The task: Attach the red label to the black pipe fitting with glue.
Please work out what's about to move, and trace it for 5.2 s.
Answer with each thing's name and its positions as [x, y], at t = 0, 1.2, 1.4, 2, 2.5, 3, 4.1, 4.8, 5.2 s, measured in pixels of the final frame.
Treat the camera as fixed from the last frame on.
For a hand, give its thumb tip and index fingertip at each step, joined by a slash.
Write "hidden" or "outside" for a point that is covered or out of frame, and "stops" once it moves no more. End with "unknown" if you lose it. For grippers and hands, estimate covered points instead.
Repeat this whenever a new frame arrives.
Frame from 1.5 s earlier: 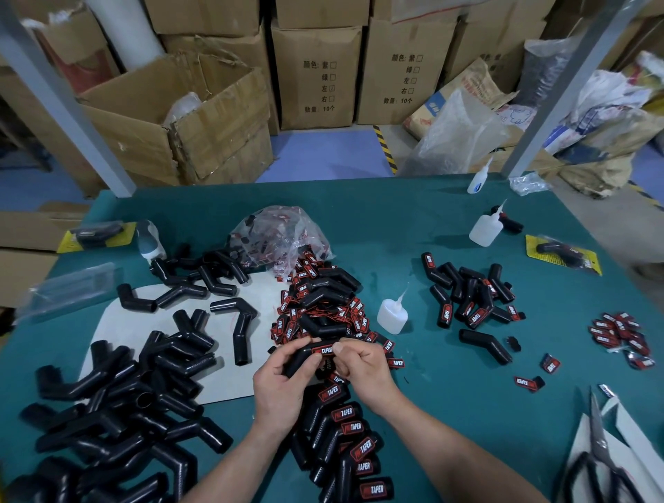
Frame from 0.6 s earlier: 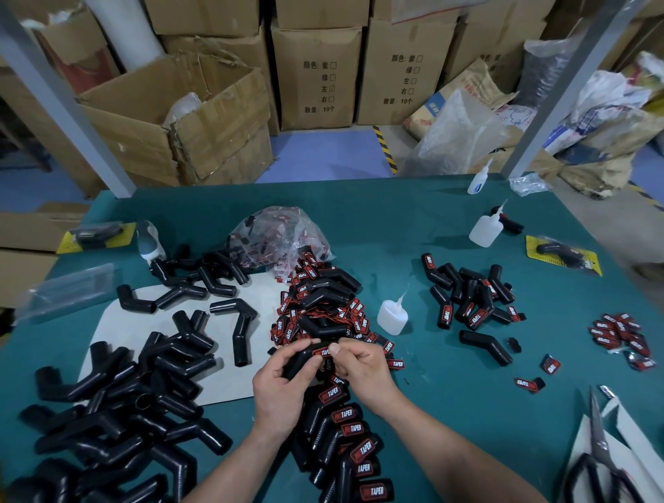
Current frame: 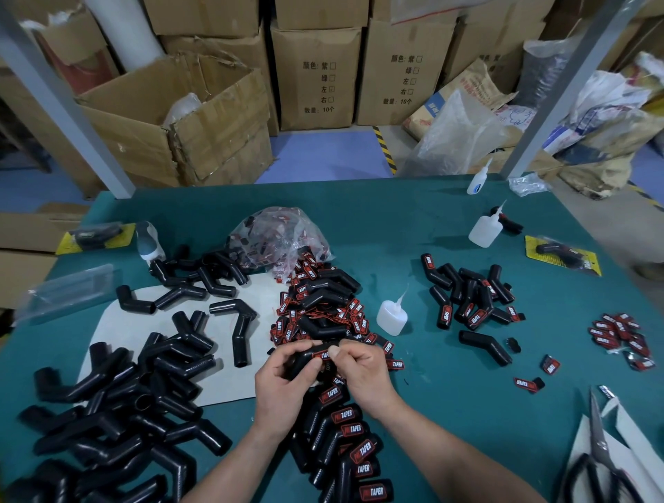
right hand: [329, 345]/[344, 371] [325, 343]/[323, 363] [325, 344]/[324, 365] [322, 345]/[329, 372] [327, 343]/[346, 370] [326, 349]/[322, 359] [330, 346]/[329, 348] [327, 346]/[345, 376] [321, 356]/[325, 368]

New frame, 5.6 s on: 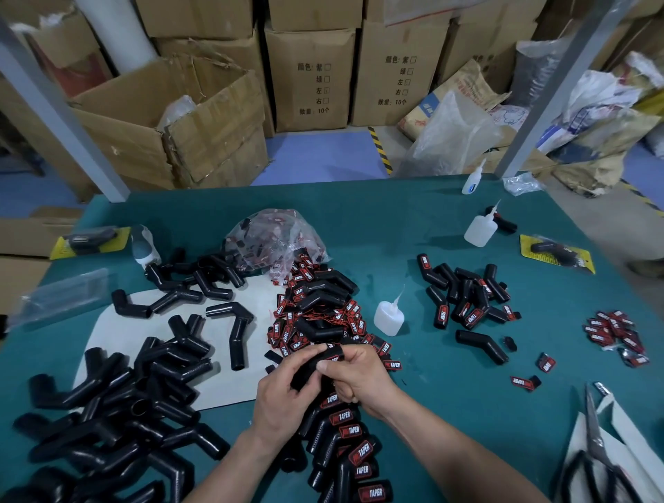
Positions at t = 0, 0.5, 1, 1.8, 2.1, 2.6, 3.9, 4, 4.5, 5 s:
left hand: [320, 372]/[320, 342] [320, 376]/[319, 347] [317, 367]/[314, 343] [309, 362]/[316, 351] [310, 361]/[317, 351] [300, 354]/[307, 347] [313, 364]/[314, 354] [314, 362]/[312, 352] [319, 369]/[314, 348] [316, 364]/[315, 350]
right hand: [316, 362]/[323, 373] [317, 363]/[320, 369] [319, 349]/[324, 373] [318, 362]/[322, 371] [318, 361]/[320, 367] [317, 351]/[317, 354] [327, 346]/[330, 361] [323, 349]/[327, 368] [317, 358]/[322, 369] [318, 358]/[322, 368]

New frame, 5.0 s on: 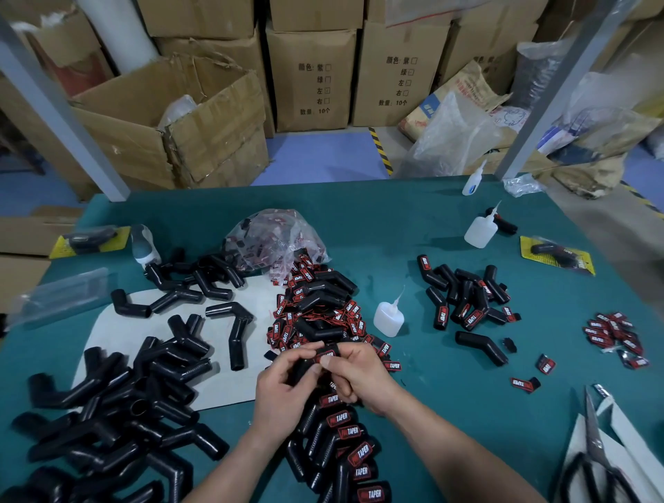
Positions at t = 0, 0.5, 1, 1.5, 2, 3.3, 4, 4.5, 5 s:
black pipe fitting with red label: [314, 358] [314, 359] [307, 353] [308, 355] [310, 362] [312, 388] stops
black angled pipe fitting: [236, 339] [236, 339] [236, 339] [236, 339] [236, 339] [308, 351] [288, 345] [290, 343] [296, 350]
white glue bottle with thin nozzle: [388, 318] [388, 318] [388, 318] [388, 318] [388, 318] [388, 318] [388, 318] [367, 321] [349, 337]
left hand: [316, 365]/[315, 351] [305, 367]/[314, 356] [297, 356]/[306, 346] [307, 363]/[305, 350] [309, 369]/[310, 356] [302, 360]/[289, 327] [288, 348]/[292, 331] [290, 345]/[295, 325] [305, 352]/[304, 339]
right hand: [318, 359]/[322, 369] [315, 362]/[319, 368] [322, 348]/[322, 354] [320, 352]/[317, 334] [320, 360]/[315, 345] [313, 365]/[321, 345] [341, 339]/[336, 331] [357, 326]/[360, 308] [344, 338]/[348, 321]

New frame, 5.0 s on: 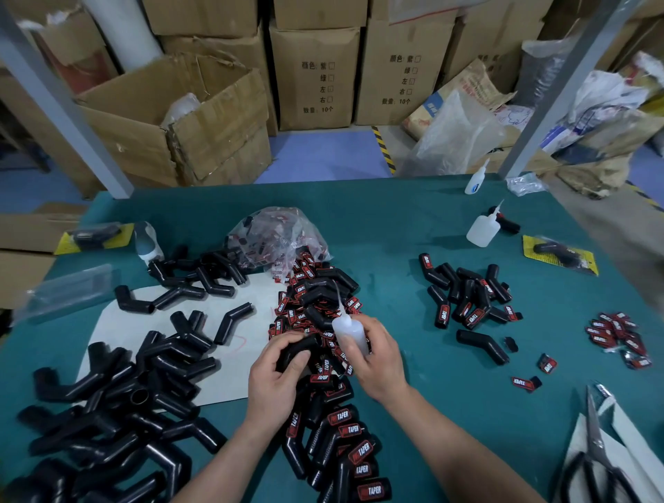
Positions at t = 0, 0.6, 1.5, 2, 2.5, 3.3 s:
white glue bottle with thin nozzle: [350, 334] [354, 331] [370, 314] [391, 305] [374, 308] [387, 309]
left hand: [306, 349]/[305, 336] [310, 350]/[311, 330] [306, 351]/[305, 336] [300, 346]/[291, 327] [300, 349]/[293, 328] [302, 361]/[299, 354]
right hand: [344, 335]/[349, 319] [351, 324]/[355, 306] [360, 316]/[365, 302] [390, 300]/[383, 304] [371, 309]/[372, 305] [373, 309]/[385, 317]

